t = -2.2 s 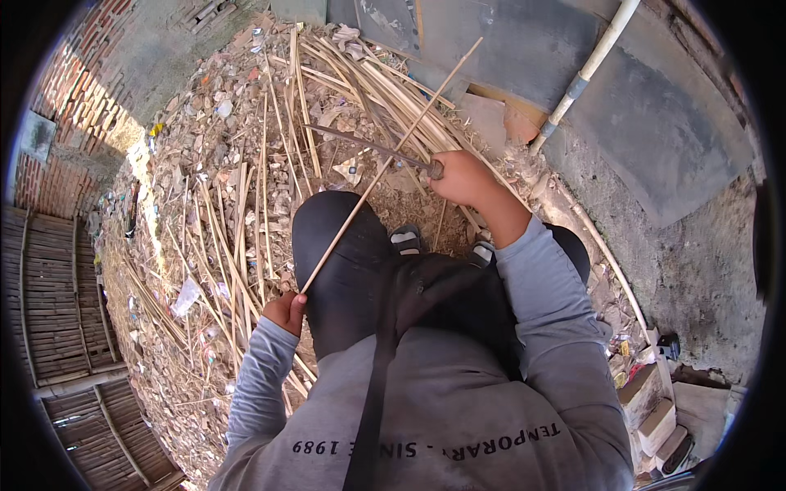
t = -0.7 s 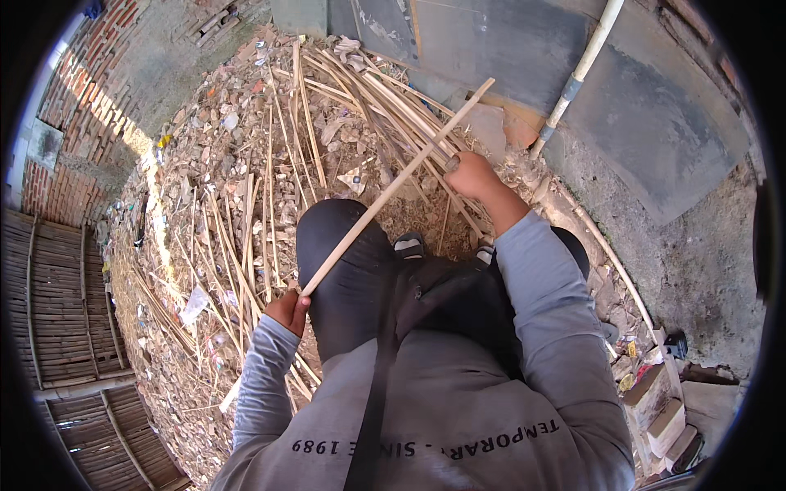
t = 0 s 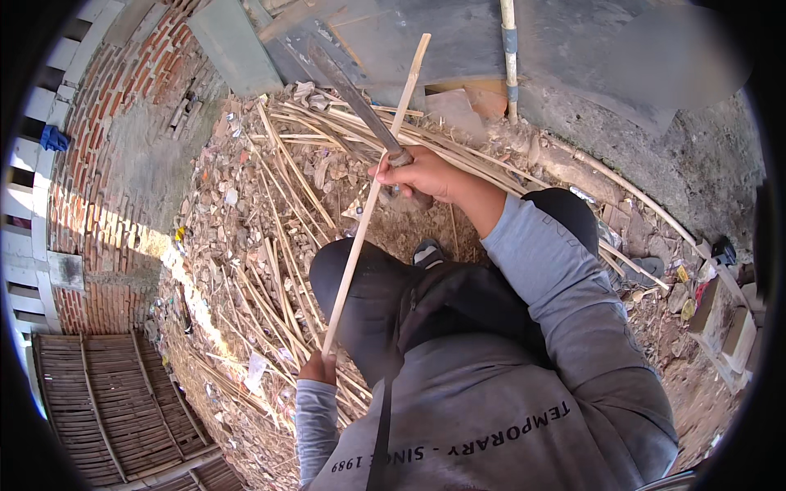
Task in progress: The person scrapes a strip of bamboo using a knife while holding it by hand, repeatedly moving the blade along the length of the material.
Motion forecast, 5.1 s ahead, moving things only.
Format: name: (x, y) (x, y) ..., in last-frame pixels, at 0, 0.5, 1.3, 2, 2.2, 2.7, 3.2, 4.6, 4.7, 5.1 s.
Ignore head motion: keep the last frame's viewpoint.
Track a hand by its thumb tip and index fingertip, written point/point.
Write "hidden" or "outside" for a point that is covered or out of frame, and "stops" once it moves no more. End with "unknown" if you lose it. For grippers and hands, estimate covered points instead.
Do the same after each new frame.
long thin bamboo strip: (371, 203) (377, 204) (382, 222) (372, 223) (375, 216) (376, 219) (378, 220) (382, 219) (380, 218) (376, 216)
long knife with wooden handle: (365, 113) (357, 147) (358, 199) (349, 242) (377, 161) (361, 168) (356, 187) (377, 154) (372, 152) (352, 186)
left hand: (333, 354)/(323, 359) (346, 337)/(341, 340) stops
right hand: (381, 176)/(383, 177) (394, 173)/(403, 160) (417, 207)/(420, 194) (410, 225)/(412, 209) (416, 191)/(424, 176) (416, 193)/(420, 181) (419, 200)/(420, 189) (425, 179)/(427, 164) (421, 180)/(423, 164) (418, 192)/(420, 179)

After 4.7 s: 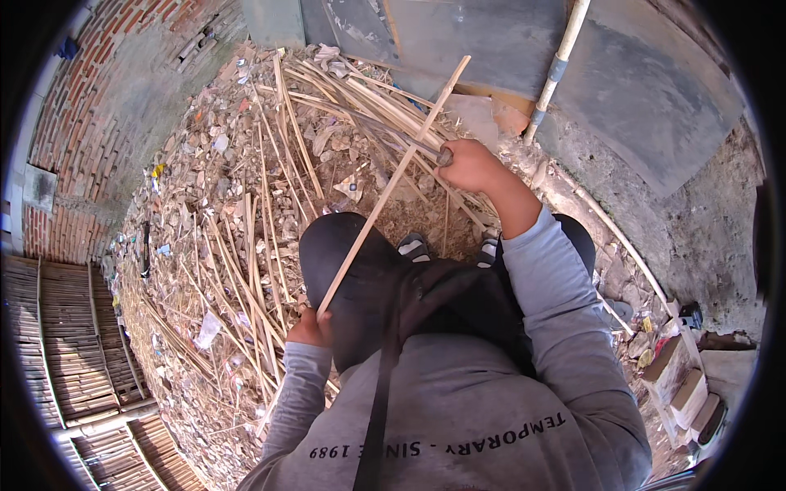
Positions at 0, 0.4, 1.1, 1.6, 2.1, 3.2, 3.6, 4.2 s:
long thin bamboo strip: (382, 201) (379, 198) (377, 193) (374, 192) (353, 186) (377, 202) (367, 196) (374, 204)
long knife with wooden handle: (395, 133) (367, 161) (367, 154) (365, 152) (365, 163) (389, 157) (356, 185) (347, 212)
right hand: (439, 174)/(442, 159) (433, 185)/(436, 173) (430, 182)/(437, 170) (427, 181)/(431, 165) (430, 185)/(432, 172) (424, 191)/(431, 179) (415, 211)/(417, 200) (418, 210)/(417, 199)

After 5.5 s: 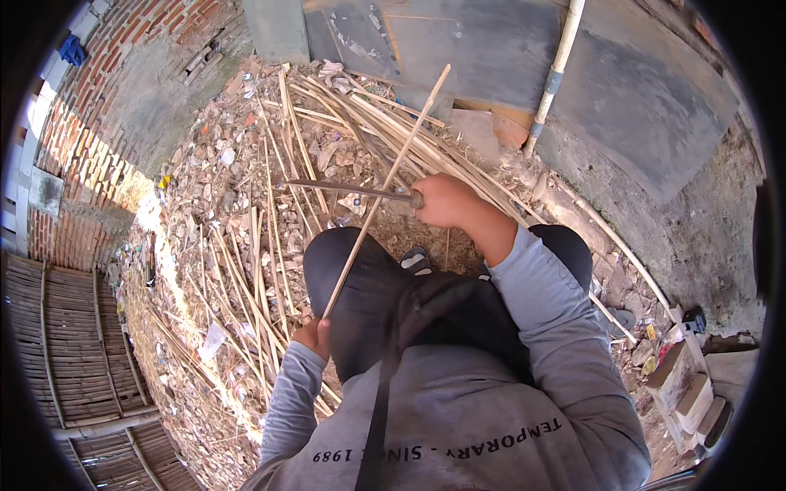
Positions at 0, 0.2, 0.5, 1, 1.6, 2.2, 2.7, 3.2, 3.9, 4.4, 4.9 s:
long knife with wooden handle: (355, 189) (351, 226) (364, 183) (350, 214) (353, 211) (373, 167) (366, 173) (371, 171) (352, 211) (362, 177) (359, 189)
right hand: (422, 214)/(420, 203) (422, 226)/(416, 218) (428, 208)/(426, 199) (419, 225)/(414, 214) (422, 221)/(420, 211) (434, 198)/(428, 187) (430, 206)/(429, 198) (430, 204)/(427, 197) (424, 220)/(419, 211) (420, 209)/(420, 198) (423, 213)/(422, 206)

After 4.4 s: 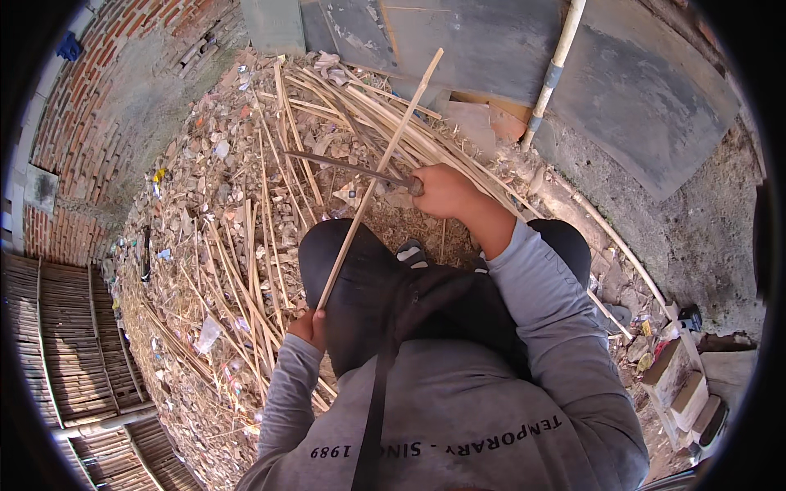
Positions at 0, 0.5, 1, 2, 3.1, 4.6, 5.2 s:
long knife with wooden handle: (356, 168) (353, 181) (345, 201) (355, 179) (351, 190) (343, 217) (384, 151)
right hand: (416, 201)/(415, 190) (419, 205)/(417, 198) (412, 215)/(411, 204) (418, 204)/(420, 194) (421, 205)/(418, 196) (418, 212)/(417, 201) (428, 190)/(425, 175)

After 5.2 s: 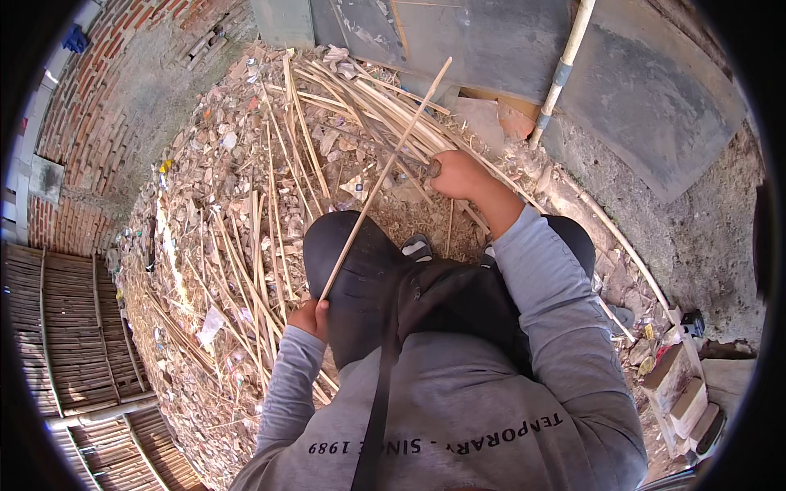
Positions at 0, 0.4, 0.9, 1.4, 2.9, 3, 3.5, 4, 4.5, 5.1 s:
long thin bamboo strip: (372, 194) (371, 195) (373, 209) (383, 207) (380, 222) (377, 222) (375, 215) (376, 214) stops
long knife with wooden handle: (387, 146) (383, 139) (351, 140) (374, 110) (386, 160) (358, 210) (400, 147) (428, 99) (406, 115) (413, 112)
left hand: (324, 301)/(320, 311) (321, 308)/(317, 319) (310, 331)/(306, 336) (328, 321)/(314, 309) (331, 311)/(330, 325) (329, 314)/(327, 328) (333, 313)/(330, 323) (331, 313)/(326, 320) stops
right hand: (431, 185)/(429, 170) (435, 180)/(434, 169) (401, 198)/(397, 187) (399, 184)/(392, 175) (438, 188)/(442, 177) (424, 205)/(429, 193) (446, 191)/(447, 182) (463, 146)/(464, 134) (445, 160)/(449, 153) (451, 157)/(454, 148)

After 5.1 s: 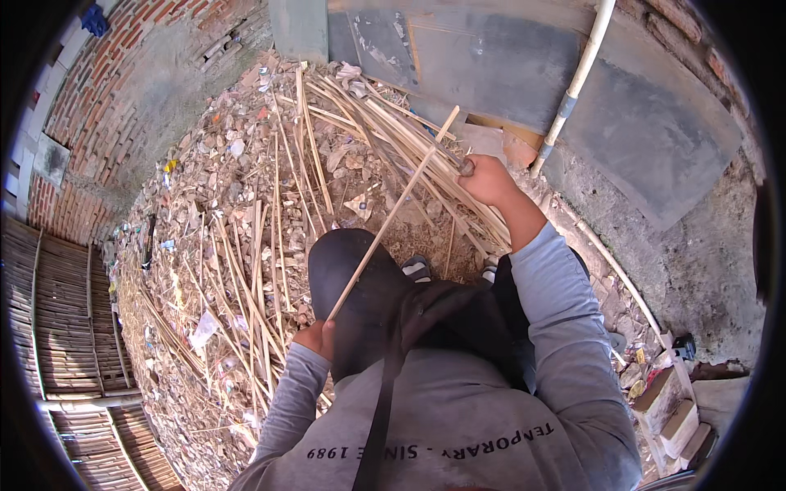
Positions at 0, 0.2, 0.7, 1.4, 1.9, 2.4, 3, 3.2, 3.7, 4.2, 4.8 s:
long knife with wooden handle: (425, 136) (389, 183) (399, 150) (380, 209) (387, 187) (386, 187) (384, 185) (384, 185) (384, 183) (401, 162) (381, 192)
right hand: (458, 182)/(462, 174) (452, 206)/(451, 197) (456, 193)/(457, 181) (449, 218)/(441, 204) (445, 210)/(445, 197) (446, 210)/(444, 196) (443, 208)/(443, 198) (443, 209)/(442, 197) (442, 208)/(442, 199) (449, 197)/(451, 184) (445, 213)/(442, 203)

